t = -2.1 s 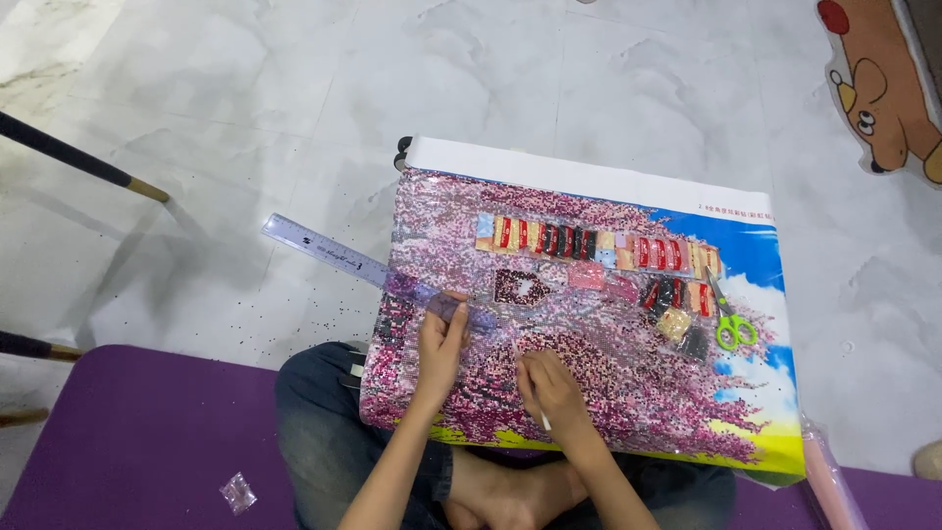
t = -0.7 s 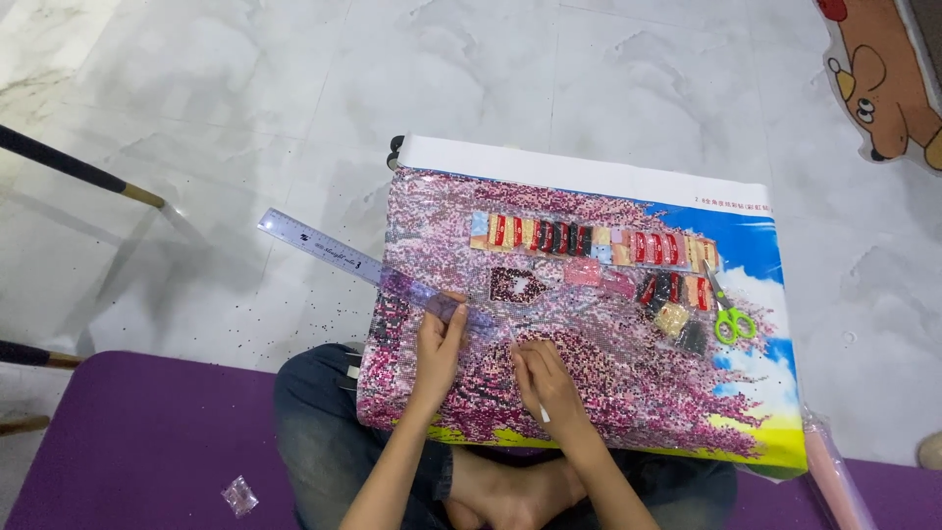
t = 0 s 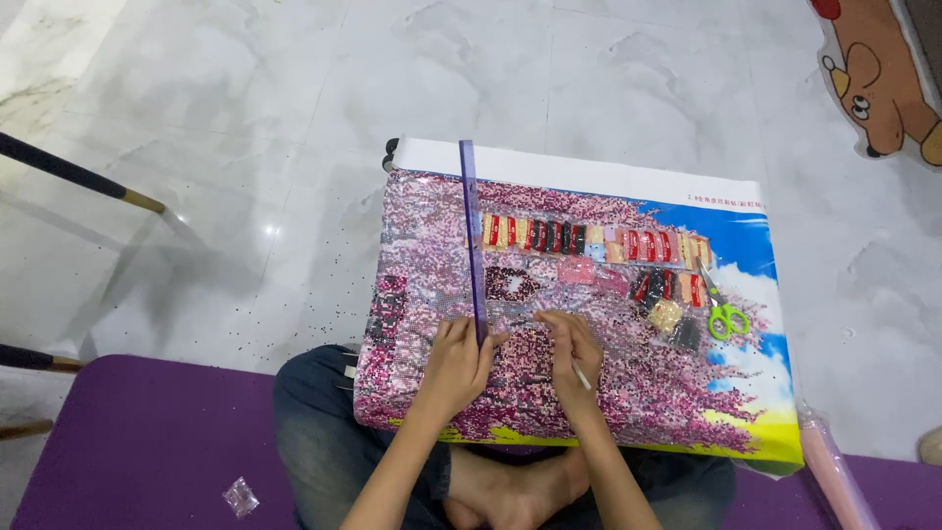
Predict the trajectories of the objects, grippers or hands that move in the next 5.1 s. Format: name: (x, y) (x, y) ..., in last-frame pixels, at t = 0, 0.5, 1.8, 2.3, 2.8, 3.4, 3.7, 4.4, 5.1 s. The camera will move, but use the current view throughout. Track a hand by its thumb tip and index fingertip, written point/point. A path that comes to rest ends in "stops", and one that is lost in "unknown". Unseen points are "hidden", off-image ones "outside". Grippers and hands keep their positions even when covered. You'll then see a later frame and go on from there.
translucent purple ruler: (474, 247) (452, 252) (402, 266) (398, 259) (405, 257) stops
thin white applicator pen: (575, 367) (571, 286) (553, 259) (545, 311) (531, 314) (535, 309) (527, 309) (518, 297) (516, 293)
left hand: (495, 338)/(490, 338) (487, 337)/(490, 342) (459, 320)/(468, 321) (468, 323)/(473, 321) stops
right hand: (561, 322)/(538, 316) (551, 271)/(539, 279) (539, 250)/(528, 271) (519, 307)/(510, 328) (509, 314)/(507, 331) (516, 312)/(510, 331) (509, 314)/(506, 334) (504, 307)/(502, 325) (497, 306)/(498, 324)

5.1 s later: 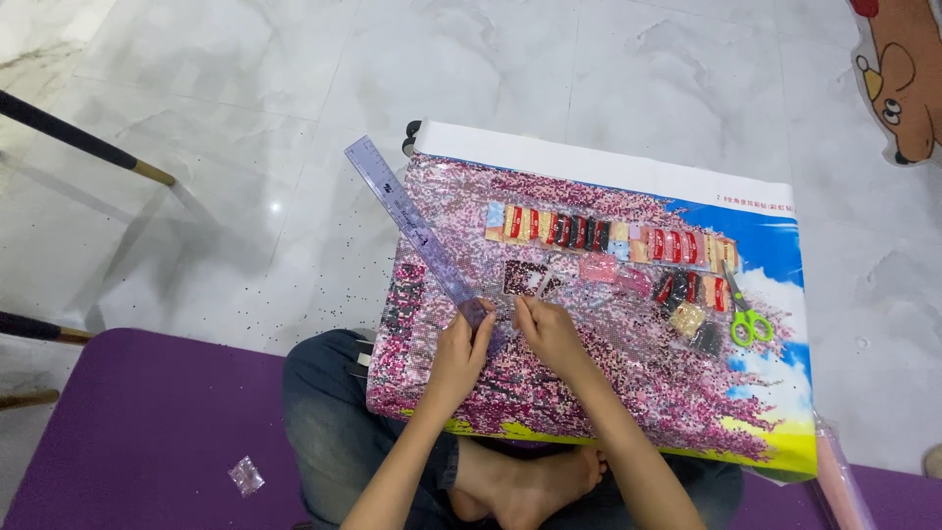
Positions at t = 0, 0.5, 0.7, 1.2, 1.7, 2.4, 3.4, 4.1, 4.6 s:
translucent purple ruler: (424, 243) (423, 244) (426, 246) (429, 246) (436, 251) (484, 245) (448, 245) (435, 247) (437, 245)
thin white applicator pen: (536, 291) (545, 303) (535, 310) (538, 306) (536, 309) (582, 256) (564, 263) (543, 308) (535, 308)
left hand: (490, 320)/(491, 315) (491, 319)/(493, 314) (490, 319)/(494, 314) (489, 320)/(493, 316) (491, 320)/(494, 319) (507, 334)/(505, 337) (488, 328)/(495, 332) (493, 322)/(492, 311) (494, 322)/(493, 312)
right hand: (516, 304)/(515, 322) (529, 307)/(521, 327) (515, 314)/(515, 328) (518, 312)/(515, 322) (518, 312)/(515, 323) (567, 241)/(551, 250) (552, 252)/(539, 270) (523, 306)/(518, 332) (512, 308)/(514, 331)

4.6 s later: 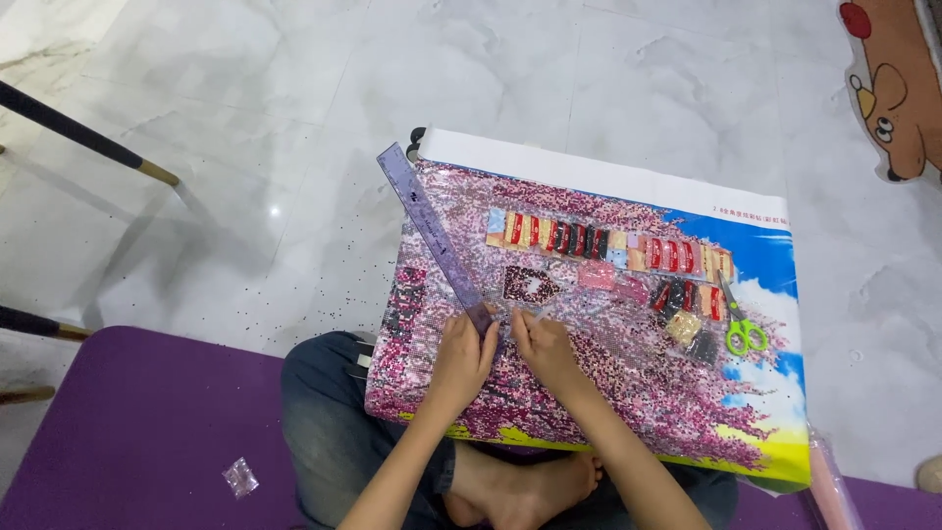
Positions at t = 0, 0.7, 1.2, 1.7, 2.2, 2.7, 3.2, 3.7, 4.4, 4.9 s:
translucent purple ruler: (440, 249) (436, 251) (437, 250) (436, 249) (436, 249) (438, 251) (431, 253) (497, 250) (491, 249) (479, 248)
thin white applicator pen: (536, 314) (547, 310) (548, 309) (539, 310) (538, 308) (538, 305) (543, 310) (597, 290) (570, 260) (577, 277)
left hand: (495, 326)/(494, 317) (493, 325)/(492, 315) (494, 325)/(493, 315) (493, 323)/(493, 312) (493, 323)/(493, 312) (493, 324)/(493, 313) (493, 325)/(493, 318) (506, 340)/(504, 339) stops
right hand: (512, 313)/(514, 335) (526, 309)/(518, 331) (527, 308)/(520, 332) (520, 312)/(514, 333) (519, 309)/(515, 332) (517, 309)/(513, 333) (529, 304)/(520, 332) (579, 265)/(558, 285) (543, 250)/(536, 273) (571, 253)/(546, 282)

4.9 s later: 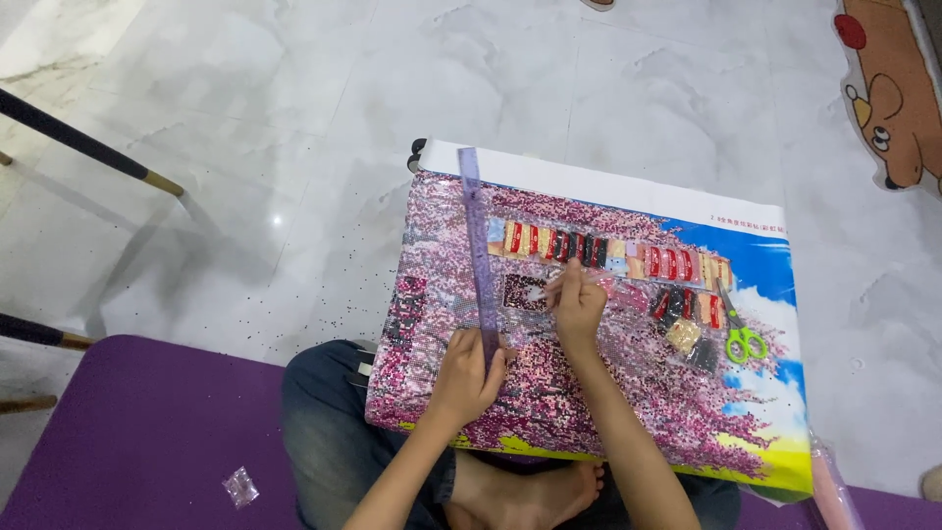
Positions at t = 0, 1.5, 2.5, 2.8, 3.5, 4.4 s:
translucent purple ruler: (480, 258) (437, 260) stops
thin white applicator pen: (577, 287) (534, 322) stops
left hand: (503, 349)/(504, 349) (496, 331)/(491, 318) stops
right hand: (571, 263)/(545, 292) (515, 315)/(513, 343) (519, 312)/(511, 339) (515, 313)/(509, 340) stops

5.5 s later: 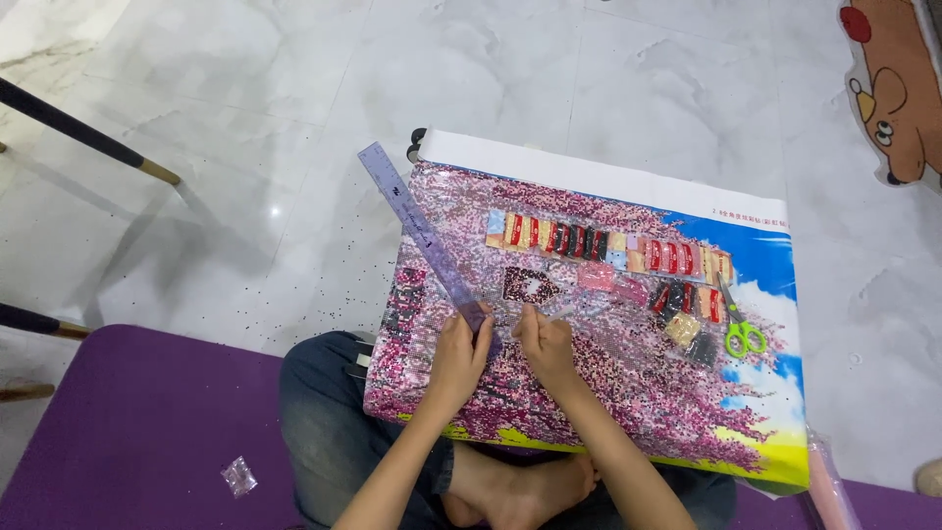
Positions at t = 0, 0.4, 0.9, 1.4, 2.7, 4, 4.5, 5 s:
translucent purple ruler: (431, 250) (430, 249) (474, 249) (471, 248) (430, 251) (465, 246) (429, 256) (379, 296)
thin white applicator pen: (548, 317) (544, 319) (583, 258) (569, 262) (548, 312) (555, 313) (515, 402) (518, 410)
left hand: (488, 320)/(489, 314) (490, 321)/(491, 319) (504, 338)/(501, 339) (502, 339)/(504, 345) (501, 327)/(493, 319) (499, 334)/(497, 337) (481, 334)/(488, 333) (447, 362)/(457, 355)
right hand: (524, 310)/(516, 337) (520, 312)/(515, 339) (569, 244)/(551, 267) (545, 250)/(539, 271) (525, 306)/(523, 334) (556, 299)/(535, 324) (494, 388)/(508, 353) (501, 391)/(510, 352)

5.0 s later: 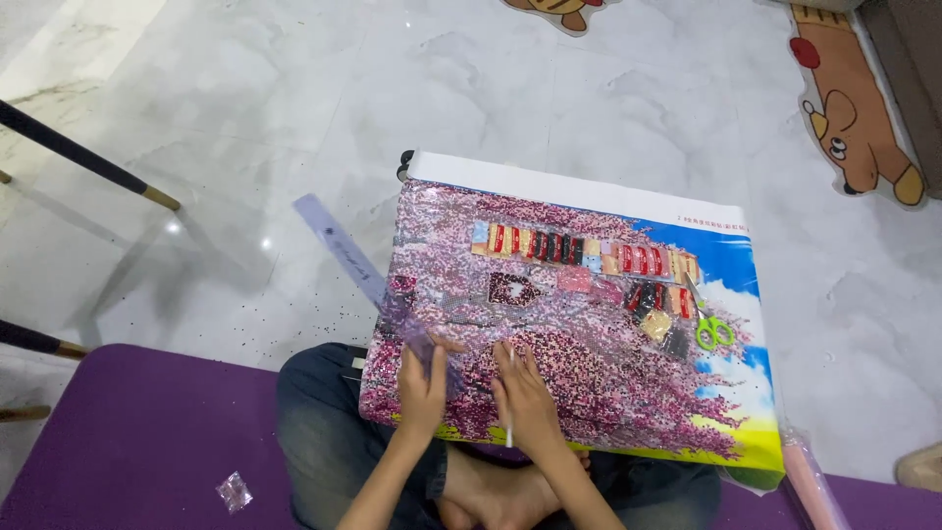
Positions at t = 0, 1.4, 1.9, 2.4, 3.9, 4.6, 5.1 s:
translucent purple ruler: (378, 291) (408, 319) (388, 325) (413, 244) (448, 229) (456, 228) (456, 228)
thin white applicator pen: (509, 397) (498, 404) (591, 412) (567, 254) (540, 305) (521, 320) (530, 313)
left hand: (442, 351)/(451, 344) (458, 385)/(469, 364) (448, 382)/(447, 352) (473, 293)/(477, 288) (497, 301)/(495, 294) stops
right hand: (493, 381)/(501, 344) (480, 388)/(500, 352) (553, 374)/(564, 356) (554, 242)/(544, 261) (525, 295)/(520, 327) (509, 303)/(508, 324) (512, 299)/(511, 328)

